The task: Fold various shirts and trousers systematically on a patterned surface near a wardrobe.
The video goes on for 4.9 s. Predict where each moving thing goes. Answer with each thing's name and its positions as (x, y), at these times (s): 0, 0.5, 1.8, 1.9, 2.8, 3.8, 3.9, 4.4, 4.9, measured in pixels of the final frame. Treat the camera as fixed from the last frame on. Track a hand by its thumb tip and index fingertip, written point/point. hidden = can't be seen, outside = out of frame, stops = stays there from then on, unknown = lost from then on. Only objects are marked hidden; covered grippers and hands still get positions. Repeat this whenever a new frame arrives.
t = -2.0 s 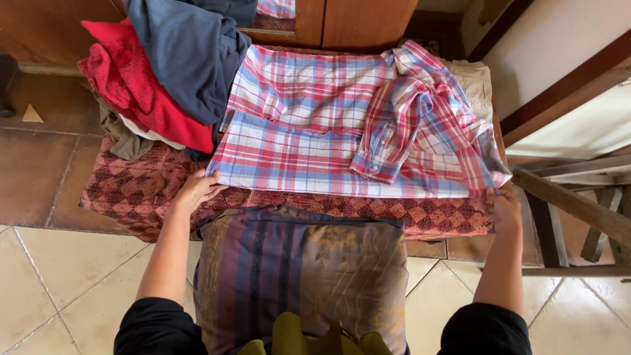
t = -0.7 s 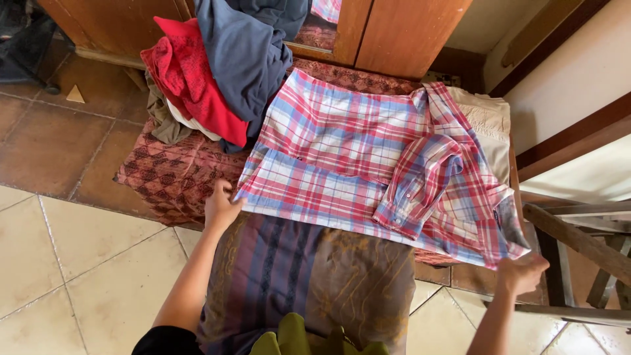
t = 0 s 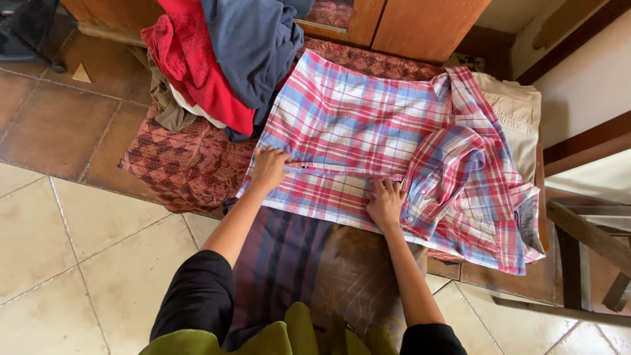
left hand: (291, 173)/(290, 158) (301, 151)/(297, 149) (299, 166)/(295, 145) (297, 168)/(291, 145) (317, 186)/(316, 165) (329, 187)/(322, 165) (349, 196)/(345, 173) (289, 169)/(285, 148) (290, 169)/(286, 149)
right hand: (369, 197)/(373, 178) (376, 186)/(384, 167) (308, 185)/(321, 165) (320, 188)/(330, 169) (398, 242)/(397, 226) (476, 238)/(504, 229) (444, 217)/(465, 200) (444, 211)/(460, 200) (389, 215)/(392, 200)

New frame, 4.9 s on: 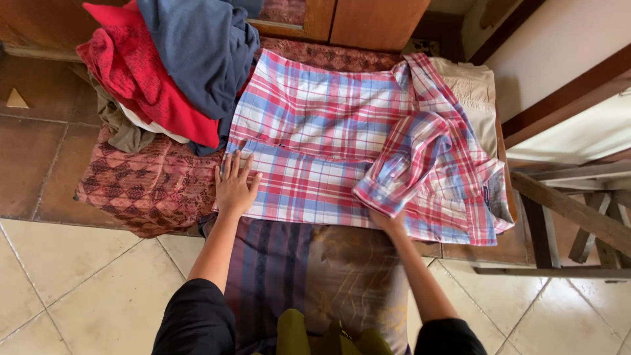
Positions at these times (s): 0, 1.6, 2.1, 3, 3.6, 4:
left hand: (260, 174)/(252, 153) (300, 172)/(295, 152) (358, 176)/(337, 165) unknown
right hand: (367, 205)/(369, 189) (420, 193)/(426, 176) (429, 214)/(439, 198) (472, 184)/(480, 185) (458, 162)/(468, 153) (440, 179)/(455, 172)

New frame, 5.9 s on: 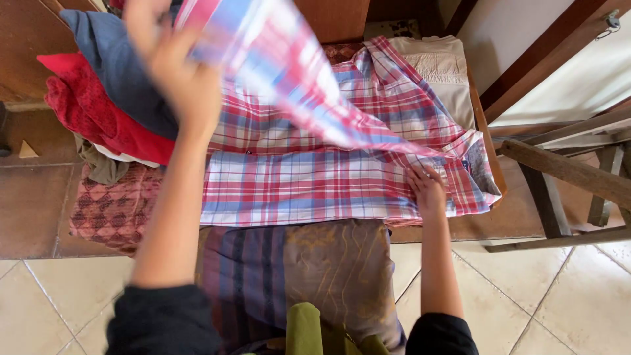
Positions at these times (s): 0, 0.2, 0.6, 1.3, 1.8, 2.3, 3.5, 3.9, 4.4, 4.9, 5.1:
left hand: (218, 41)/(219, 38) (192, 179)/(190, 178) (205, 163)/(192, 166) (210, 182)/(197, 174) (209, 180)/(196, 169) (327, 197)/(324, 173) (254, 167)/(249, 149) (252, 149)/(249, 138) (212, 198)/(185, 198) (218, 196)/(204, 201) (209, 191)/(193, 193)
right hand: (424, 173)/(427, 165) (459, 174)/(443, 167) (460, 178)/(461, 178) (487, 204)/(487, 204) (483, 209)/(511, 223) (342, 186)/(342, 168) (443, 183)/(456, 184) (443, 162)/(447, 158) (501, 232)/(504, 236) (502, 213)/(501, 211) (510, 211)/(515, 216)

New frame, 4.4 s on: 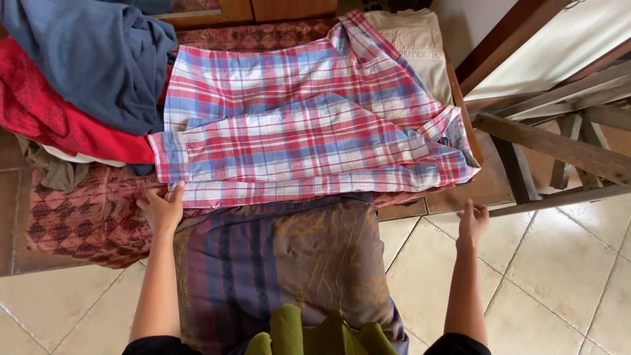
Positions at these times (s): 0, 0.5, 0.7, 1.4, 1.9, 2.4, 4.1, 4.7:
red, white and blue plaid shirt: (311, 120) (321, 121) (323, 119) (313, 127) (313, 127) (320, 134) (322, 130) (322, 126)
left hand: (181, 183)/(151, 185) (189, 181)/(173, 187) (177, 176)/(160, 179) (244, 156)/(222, 136) (254, 174)/(241, 154) (189, 167)/(172, 179) unknown
right hand: (472, 199)/(475, 202) (472, 180)/(472, 179) (479, 178)/(484, 183) (403, 164)/(415, 148) (453, 184)/(471, 169) (434, 196)/(455, 176) (419, 153)/(441, 134) (420, 183)/(414, 176)

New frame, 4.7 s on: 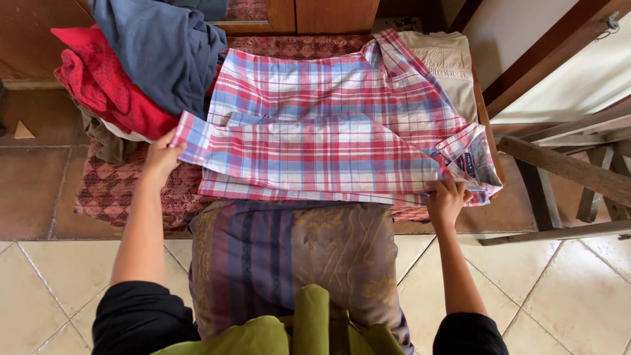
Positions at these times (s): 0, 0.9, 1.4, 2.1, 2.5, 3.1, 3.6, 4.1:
left hand: (185, 141)/(184, 125) (233, 149)/(216, 137) (278, 156)/(269, 137) (279, 157)/(272, 138) (249, 165)/(242, 146) (211, 153)/(202, 157) (293, 159)/(280, 133) (277, 155)/(258, 135)
right hand: (435, 191)/(430, 184) (344, 157)/(346, 139) (374, 144)/(385, 128) (431, 176)/(444, 163) (370, 172)/(374, 153) stops

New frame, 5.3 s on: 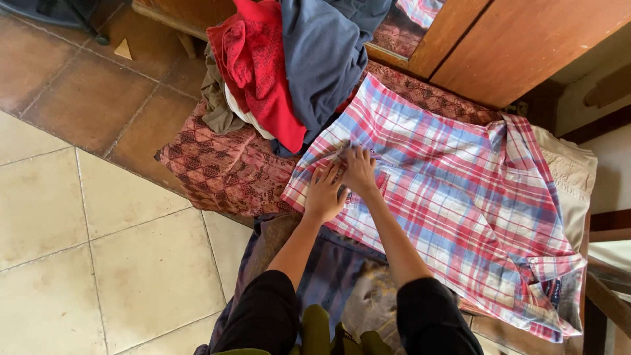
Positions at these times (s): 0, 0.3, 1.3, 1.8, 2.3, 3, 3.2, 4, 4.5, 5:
red, white and blue plaid shirt: (434, 197) (429, 196) (429, 196) (429, 196) (440, 203) (434, 187) (434, 187) (455, 177) (441, 217) (435, 213)
left hand: (346, 191)/(344, 173) (348, 190)/(346, 172) (345, 189)/(344, 168) (343, 191)/(343, 168) (302, 187)/(298, 166) (387, 153)/(392, 126) (378, 120)/(386, 95) (377, 79)/(383, 74) (331, 161)/(341, 160) (331, 177)/(342, 171)
right hand: (347, 167)/(345, 150) (361, 170)/(367, 146) (405, 184)/(424, 175) (471, 244)/(497, 240) (500, 297)/(521, 287) (492, 199)/(497, 201) (524, 169)/(535, 168) (611, 161)/(610, 162) (541, 274)/(542, 269) (506, 201)/(534, 194)

